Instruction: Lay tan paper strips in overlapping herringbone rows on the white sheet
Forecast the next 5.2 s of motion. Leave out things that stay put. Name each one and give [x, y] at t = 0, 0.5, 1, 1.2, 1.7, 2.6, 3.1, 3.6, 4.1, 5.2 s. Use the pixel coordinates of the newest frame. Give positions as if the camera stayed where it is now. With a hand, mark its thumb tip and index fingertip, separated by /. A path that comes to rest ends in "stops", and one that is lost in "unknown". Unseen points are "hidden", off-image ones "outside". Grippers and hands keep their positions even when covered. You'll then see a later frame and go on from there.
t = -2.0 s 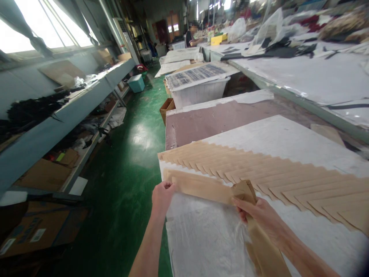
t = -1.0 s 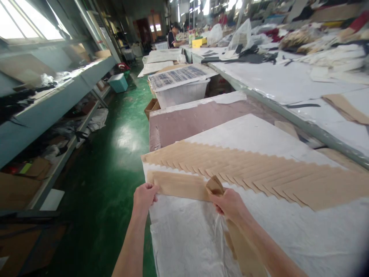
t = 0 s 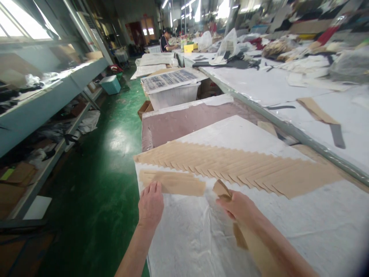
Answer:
bundle of tan paper strips: [238, 217] [245, 227] [227, 232] [223, 231] [219, 233] [221, 212] [222, 215] [230, 218] [237, 251] [239, 227]
tan paper strip: hidden hidden hidden [207, 215] [196, 214] [178, 189] [177, 190] [182, 192] [187, 195] hidden
left hand: [158, 192]/[160, 186] [208, 204]/[207, 193] [207, 203]/[206, 208] [194, 201]/[198, 203] [178, 198]/[174, 206] [155, 189]/[148, 186] [155, 189]/[149, 187] [162, 202]/[167, 192] [218, 221]/[209, 217] [155, 200]/[156, 206]
right hand: [219, 200]/[227, 210] [223, 199]/[229, 215] [207, 210]/[207, 218] [203, 212]/[202, 218] [198, 219]/[205, 226] [205, 192]/[208, 191] [207, 190]/[209, 190] [215, 195]/[221, 194] [216, 234]/[220, 244] [217, 203]/[223, 208]

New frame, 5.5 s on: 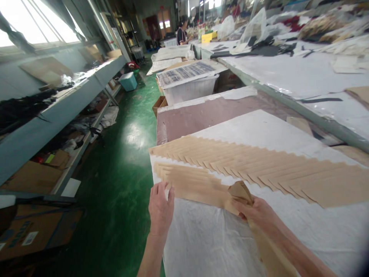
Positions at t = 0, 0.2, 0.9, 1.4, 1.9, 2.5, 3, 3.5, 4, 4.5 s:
bundle of tan paper strips: [257, 227] [257, 227] [257, 228] [252, 224] [255, 231] [253, 230] [269, 237] [293, 276] [278, 270] [253, 262]
left hand: [171, 188]/[169, 183] [183, 191]/[181, 178] [174, 189]/[169, 185] [175, 186]/[166, 182] [176, 186]/[166, 182] [177, 187]/[168, 184] [181, 198]/[184, 192] [257, 230]/[245, 230] [235, 223]/[231, 214] [206, 216]/[208, 216]
right hand: [233, 201]/[238, 206] [234, 202]/[238, 206] [232, 202]/[237, 208] [231, 198]/[235, 203] [234, 197]/[235, 199] [234, 195]/[237, 197] [250, 200]/[253, 197] [264, 245]/[267, 257] [246, 241]/[239, 239] [228, 236]/[227, 236]

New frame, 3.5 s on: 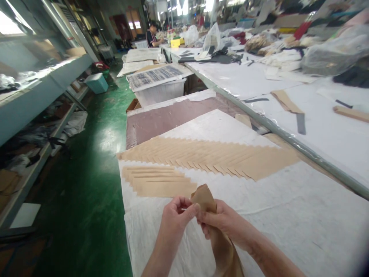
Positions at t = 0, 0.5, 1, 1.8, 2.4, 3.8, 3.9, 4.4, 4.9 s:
bundle of tan paper strips: [216, 231] [209, 230] [193, 230] [209, 212] [211, 211] [216, 214] [217, 213] [219, 215] [232, 220]
tan paper strip: hidden hidden [182, 217] [171, 199] [171, 197] [174, 195] stops
left hand: [198, 205]/[193, 208] [181, 204]/[183, 198] [162, 204]/[167, 204] [141, 197]/[143, 201] [141, 196]/[143, 201] [146, 201]/[150, 192] [146, 203]/[152, 192] [155, 199]/[154, 192] [171, 204]/[165, 195]
right hand: [197, 214]/[201, 223] [189, 215]/[187, 216] [175, 215]/[179, 217] [195, 195]/[197, 194] [196, 190]/[200, 189] [198, 188]/[201, 185] [198, 188]/[201, 184] [199, 187]/[203, 185] [208, 194]/[216, 202]

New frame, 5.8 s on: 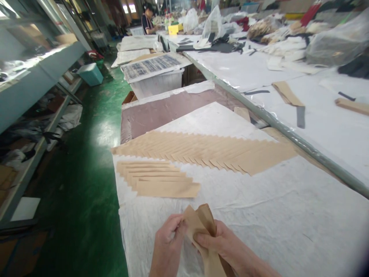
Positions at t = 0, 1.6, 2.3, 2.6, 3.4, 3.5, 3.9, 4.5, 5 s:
bundle of tan paper strips: [212, 242] [222, 213] [231, 218] [257, 225] [220, 248] [219, 248] [221, 242] [210, 247] [213, 246]
tan paper strip: [202, 237] [174, 192] [178, 196] [174, 196] stops
left hand: [186, 221]/[190, 223] [149, 196]/[150, 201] [152, 203]/[157, 192] [160, 206]/[163, 195] [197, 215]/[198, 218] [196, 215]/[199, 218] [179, 211]/[181, 211] [189, 211]/[185, 220] [197, 220]/[187, 212]
right hand: [195, 238]/[196, 242] [203, 189]/[205, 186] [211, 194]/[214, 191] [231, 205]/[238, 210] [199, 229]/[194, 230] [198, 228]/[194, 229] [198, 225]/[198, 223] [192, 238]/[188, 235] [193, 233]/[193, 230]

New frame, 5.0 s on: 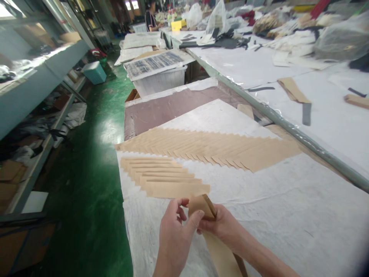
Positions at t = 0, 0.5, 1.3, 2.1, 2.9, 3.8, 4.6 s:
bundle of tan paper strips: [214, 237] [211, 235] [214, 234] [235, 212] [231, 212] [231, 216] [237, 240]
tan paper strip: hidden hidden [208, 230] [187, 197] [182, 195] [182, 195] [186, 195]
left hand: [199, 212]/[190, 206] [191, 209]/[190, 208] [197, 222]/[198, 224] [154, 196]/[157, 201] [156, 194]/[155, 202] [157, 194]/[155, 203] [203, 208]/[201, 210]
right hand: [194, 224]/[195, 222] [191, 224]/[190, 220] [206, 241]/[195, 228] [217, 199]/[226, 206] [213, 193]/[213, 192] [215, 195]/[216, 196] [211, 220]/[221, 235]

